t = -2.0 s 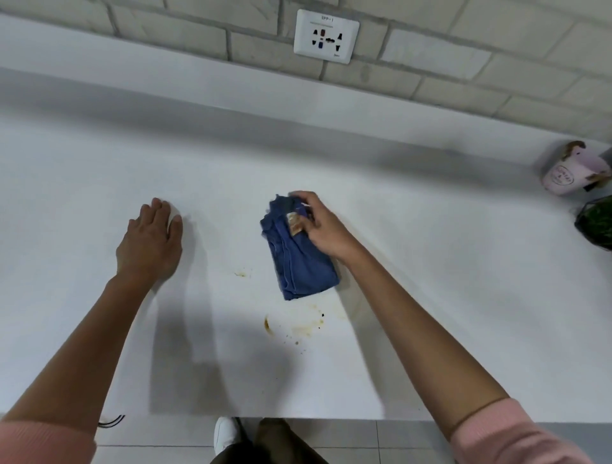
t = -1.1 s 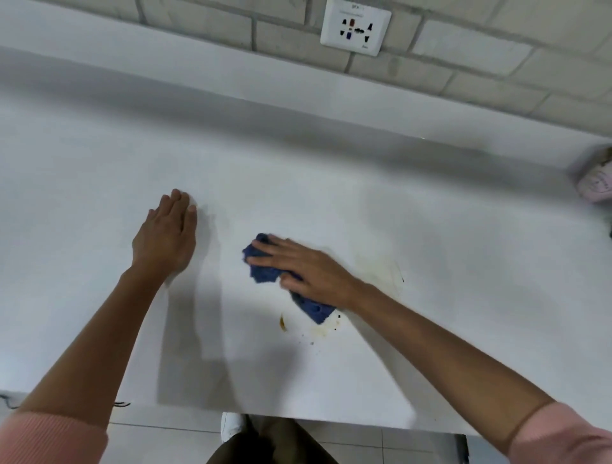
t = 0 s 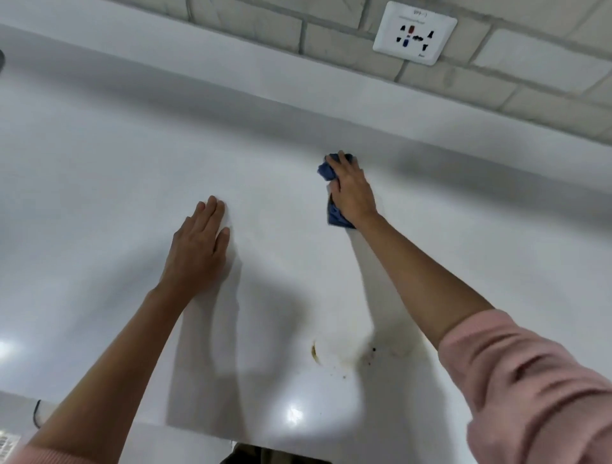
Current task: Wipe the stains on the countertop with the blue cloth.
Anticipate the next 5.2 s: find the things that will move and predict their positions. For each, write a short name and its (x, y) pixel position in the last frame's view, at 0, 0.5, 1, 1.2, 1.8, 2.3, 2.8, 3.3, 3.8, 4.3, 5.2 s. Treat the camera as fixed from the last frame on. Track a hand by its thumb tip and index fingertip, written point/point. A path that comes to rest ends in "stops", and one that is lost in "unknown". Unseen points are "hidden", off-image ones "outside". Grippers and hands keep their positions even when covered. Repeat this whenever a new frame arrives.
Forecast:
blue cloth: (339, 191) (294, 291) (392, 219) (372, 191) (297, 161) (271, 280) (416, 314) (410, 316) (447, 365) (429, 275) (443, 405)
left hand: (222, 230)/(217, 201) (218, 226)/(217, 201) (225, 221)/(220, 206) (223, 217)/(224, 212) (231, 214)/(229, 210) (214, 220)/(205, 201) (262, 281)/(263, 250) (270, 276)/(274, 250) stops
right hand: (337, 181)/(332, 157) (292, 280)/(256, 270) (393, 205)/(391, 179) (375, 179)/(380, 156) (293, 154)/(280, 133) (270, 270)/(231, 269) (415, 297)/(380, 290) (413, 302)/(403, 271) (469, 353)/(458, 315) (439, 263)/(435, 236) (469, 384)/(448, 340)

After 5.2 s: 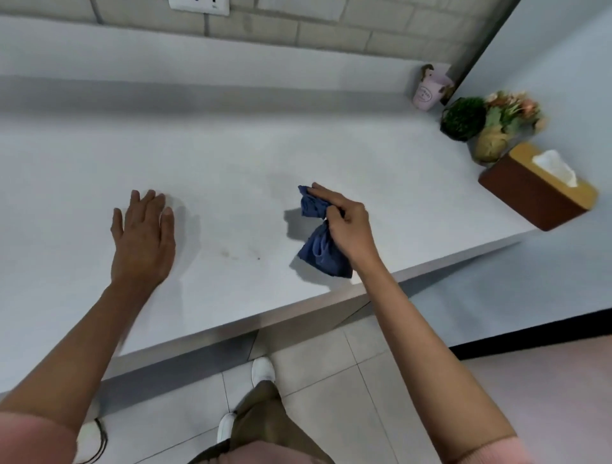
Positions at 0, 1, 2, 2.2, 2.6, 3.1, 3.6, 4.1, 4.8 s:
blue cloth: (324, 234) (274, 234) (258, 238) (253, 298) (247, 218) (247, 278) (161, 289) (262, 240) (205, 247)
left hand: (164, 214)/(160, 196) (162, 217)/(160, 198) (93, 268)/(89, 242) (85, 283)/(82, 259) (63, 301)/(70, 273) (60, 305)/(68, 272) (46, 281)/(43, 263) (69, 276)/(60, 260) (18, 321)/(25, 296)
right hand: (332, 212)/(309, 191) (264, 224)/(256, 198) (244, 223)/(226, 206) (237, 286)/(206, 280) (235, 203)/(218, 187) (237, 264)/(204, 266) (139, 279)/(101, 276) (251, 228)/(228, 216) (189, 234)/(167, 217)

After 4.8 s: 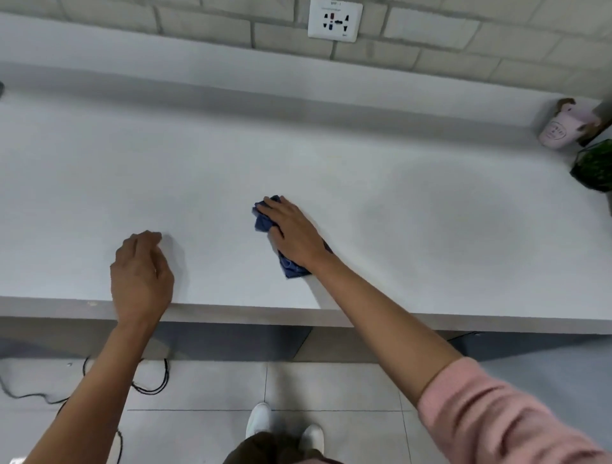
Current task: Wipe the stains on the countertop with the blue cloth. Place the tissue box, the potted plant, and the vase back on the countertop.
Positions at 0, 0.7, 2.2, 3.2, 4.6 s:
blue cloth: (286, 237) (268, 282) hidden hidden hidden
brown tissue box with wooden lid: outside outside outside outside (370, 112)
left hand: (149, 255)/(158, 239) (156, 246)/(162, 231) (485, 207)/(480, 196) outside (375, 91)/(353, 88)
right hand: (276, 223)/(263, 204) (262, 268)/(230, 279) (569, 227)/(562, 227) outside (434, 93)/(428, 97)

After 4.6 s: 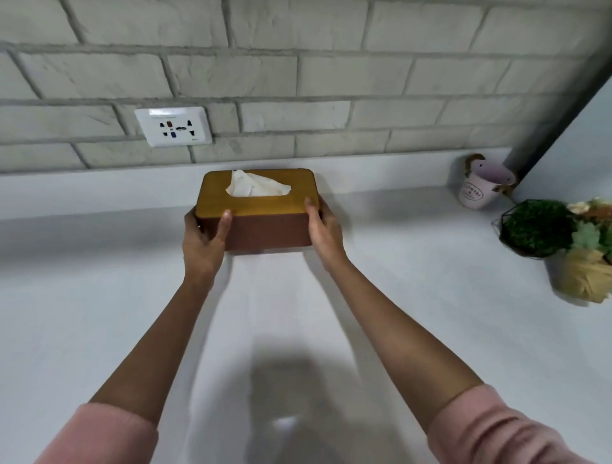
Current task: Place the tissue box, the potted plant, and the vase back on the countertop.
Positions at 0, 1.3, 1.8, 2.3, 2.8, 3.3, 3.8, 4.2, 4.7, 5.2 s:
brown tissue box with wooden lid: (258, 209) (233, 202) (219, 213) stops
green plant in geometric wire pot: (535, 228) (535, 228) (535, 228) (535, 228) (535, 228) (538, 229) (497, 227) (458, 215) (372, 197) (328, 196)
flower bouquet in burlap wrap: (587, 251) (587, 251) (587, 251) (596, 252) (603, 256) (602, 256) (580, 248) (561, 238) (565, 246) (565, 246)
left hand: (228, 212)/(208, 205) (236, 210)/(195, 203) (484, 263)/(470, 239) (593, 291)/(570, 263) (560, 248)/(537, 222) (545, 239)/(537, 217) (505, 240)/(493, 221) (467, 229)/(452, 211) (385, 208)/(367, 194) (338, 206)/(319, 195)
right hand: (308, 196)/(310, 194) (313, 196)/(319, 189) (574, 256)/(569, 257) (600, 259)/outside (607, 267)/outside (608, 271)/outside (586, 254)/(609, 261) (558, 244)/(608, 252) (405, 177)/(390, 192) (356, 182)/(346, 191)

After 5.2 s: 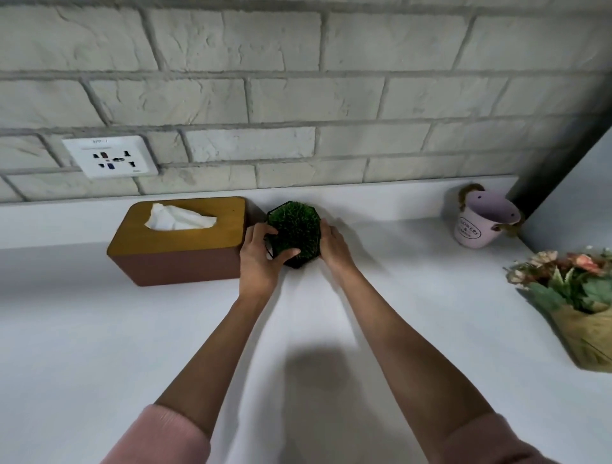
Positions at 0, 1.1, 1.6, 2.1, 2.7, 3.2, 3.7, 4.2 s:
pink bucket vase with rope handles: (485, 218) (485, 218) (484, 215) (416, 213) (373, 221) stops
left hand: (298, 249)/(276, 235) (476, 233)/(458, 196) (485, 226)/(474, 191) (422, 221)/(394, 201) (381, 229)/(351, 217) (380, 239)/(347, 219) (528, 296)/(478, 264) outside/(579, 337)
right hand: (324, 218)/(318, 225) (526, 215)/(535, 218) (510, 213)/(509, 219) (449, 205)/(432, 198) (402, 211)/(385, 210) (408, 202)/(396, 203) (589, 240)/(599, 244) (591, 299)/outside

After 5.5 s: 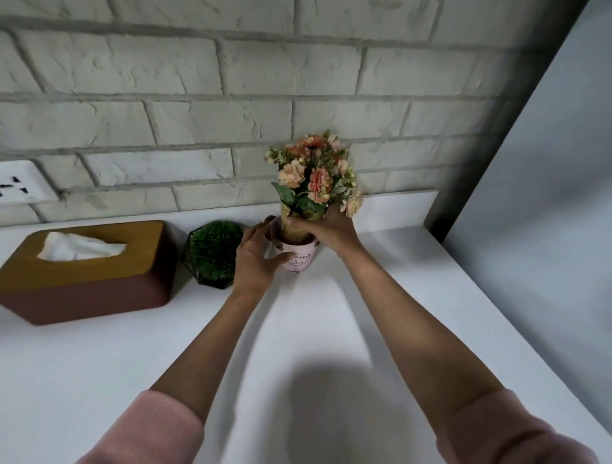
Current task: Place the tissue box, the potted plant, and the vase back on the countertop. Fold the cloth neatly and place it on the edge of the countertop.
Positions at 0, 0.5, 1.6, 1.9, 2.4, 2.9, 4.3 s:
flower bouquet in burlap wrap: (312, 188) (295, 209) (302, 212) stops
left hand: (292, 253)/(274, 223) (292, 250)/(275, 233) (237, 310)/(213, 280) (114, 407)/(100, 373) outside outside outside/(520, 442)
right hand: (287, 222)/(306, 202) (281, 237)/(308, 211) (290, 291)/(308, 273) (171, 366)/(203, 340) outside outside outside

